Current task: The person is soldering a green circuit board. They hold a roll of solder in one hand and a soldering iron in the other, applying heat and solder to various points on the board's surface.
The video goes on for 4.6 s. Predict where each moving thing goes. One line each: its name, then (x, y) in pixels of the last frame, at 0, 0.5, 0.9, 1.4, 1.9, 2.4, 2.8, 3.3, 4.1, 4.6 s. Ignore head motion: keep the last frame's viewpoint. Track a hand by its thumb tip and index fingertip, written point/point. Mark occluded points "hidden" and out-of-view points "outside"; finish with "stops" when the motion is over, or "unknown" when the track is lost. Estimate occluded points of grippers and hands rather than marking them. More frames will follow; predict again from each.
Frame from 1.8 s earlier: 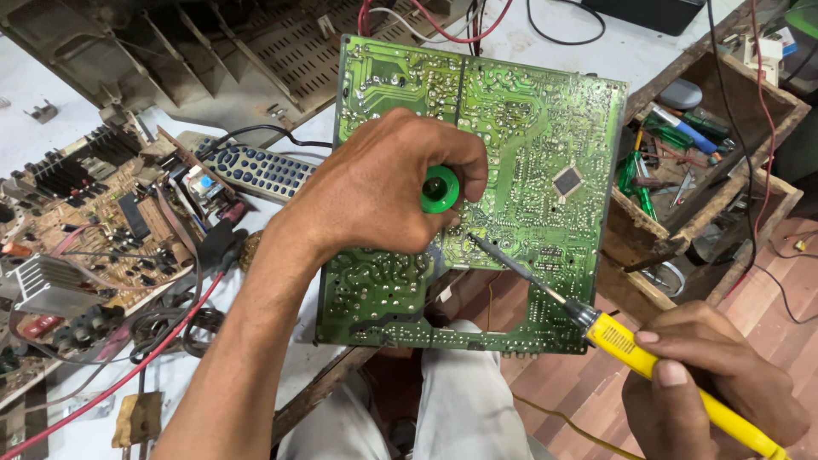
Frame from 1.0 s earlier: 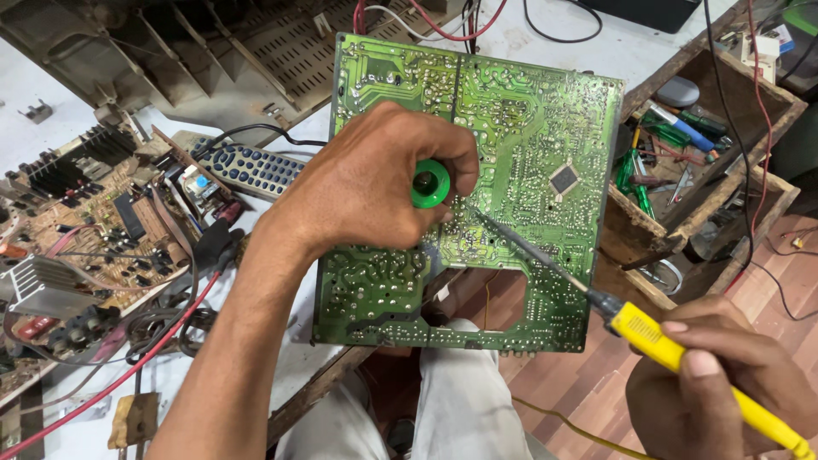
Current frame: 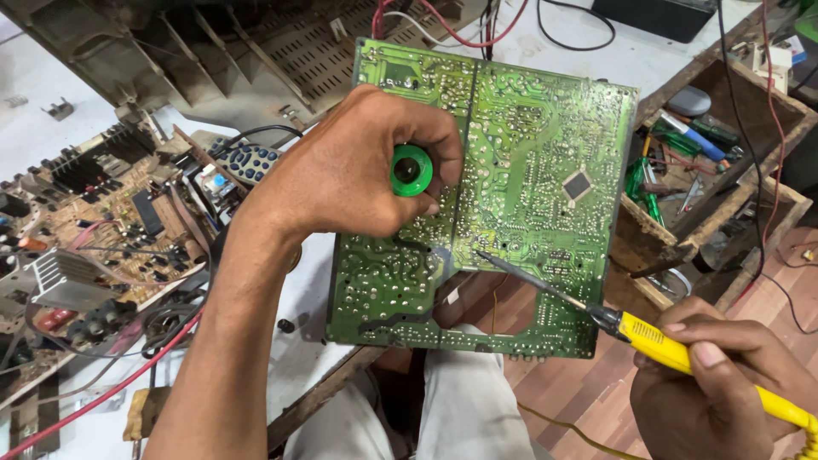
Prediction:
green solder roll: (409, 170) (398, 166) (395, 161) (385, 156) (375, 150) (372, 148) (376, 150) (378, 145) (406, 166) (405, 168)
yellow soldering iron: (649, 340) (637, 335) (637, 337) (634, 331) (630, 320) (622, 310) (605, 306) (605, 307) (593, 308) (584, 310)
left hand: (417, 200)/(437, 183) (412, 198)/(429, 170) (404, 193)/(420, 165) (400, 185)/(418, 159) (388, 180)/(406, 150) (382, 171)/(401, 150) (387, 179)/(406, 150) (400, 172)/(415, 144) (410, 195)/(435, 171) (407, 195)/(432, 170)
right hand: (708, 353)/(683, 344) (697, 349)/(671, 360) (699, 350)/(673, 344) (692, 349)/(665, 340) (688, 348)/(662, 328) (671, 345)/(649, 321) (653, 342)/(637, 313) (658, 340)/(639, 313) (648, 334)/(624, 314) (632, 329)/(613, 309)

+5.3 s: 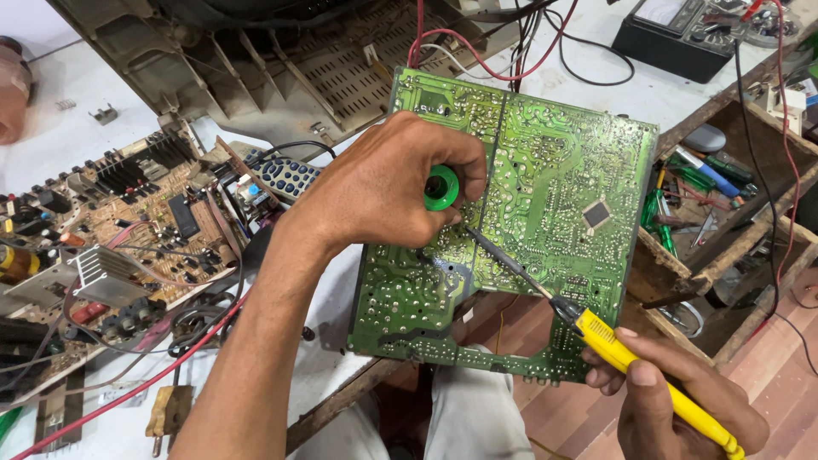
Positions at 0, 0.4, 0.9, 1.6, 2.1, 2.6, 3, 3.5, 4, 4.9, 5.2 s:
green solder roll: (440, 188) (433, 180) (434, 179) (435, 178) (423, 167) (411, 148) (413, 149) (417, 169) stops
yellow soldering iron: (597, 333) (605, 336) (600, 335) (608, 334) (602, 332) (599, 332) (598, 332) (581, 330) (572, 329) stops
left hand: (439, 214)/(462, 193) (434, 201)/(458, 184) (436, 201)/(460, 184) (436, 200)/(460, 181) (434, 191)/(451, 174) (439, 165)/(451, 142) (436, 169)/(451, 143) (433, 197)/(451, 169) (435, 198)/(452, 172) (433, 199)/(453, 174) (429, 196)/(452, 175)
right hand: (648, 361)/(631, 331) (654, 363)/(637, 333) (650, 361)/(633, 333) (660, 360)/(642, 333) (652, 356)/(635, 329) (652, 356)/(632, 328) (650, 358)/(632, 329) (614, 360)/(613, 332) (594, 359)/(596, 333) (584, 364)/(589, 346) (583, 363)/(589, 347)

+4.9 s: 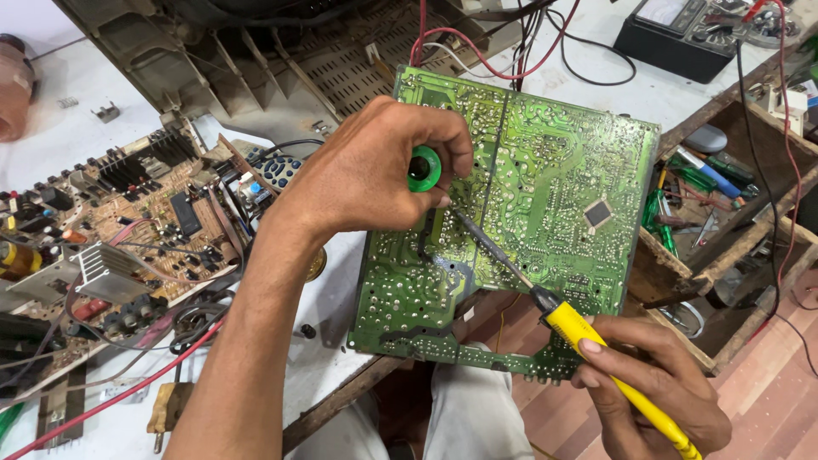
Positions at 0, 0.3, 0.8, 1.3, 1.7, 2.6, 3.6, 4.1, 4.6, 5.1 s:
green solder roll: (422, 169) (422, 168) (422, 169) (424, 171) (427, 171) (416, 138) (586, 298) (600, 312) (585, 300) (566, 279)
yellow soldering iron: (571, 327) (570, 327) (569, 327) (569, 325) (567, 328) (613, 323) (690, 300) (702, 302) (713, 305) (709, 301)
left hand: (435, 196)/(454, 172) (430, 194)/(454, 173) (433, 196)/(454, 173) (432, 196)/(456, 174) (433, 194)/(457, 174) (446, 167)/(458, 138) (588, 336)/(622, 314) (601, 345)/(632, 319) (584, 336)/(622, 307) (579, 314)/(591, 292)
right hand: (584, 362)/(589, 343) (582, 361)/(589, 345) (583, 363)/(587, 345) (581, 356)/(588, 342) (580, 364)/(579, 349) (635, 360)/(637, 336) (623, 336)/(683, 330) (625, 336)/(707, 329) (633, 335)/(713, 333) (635, 333)/(713, 327)

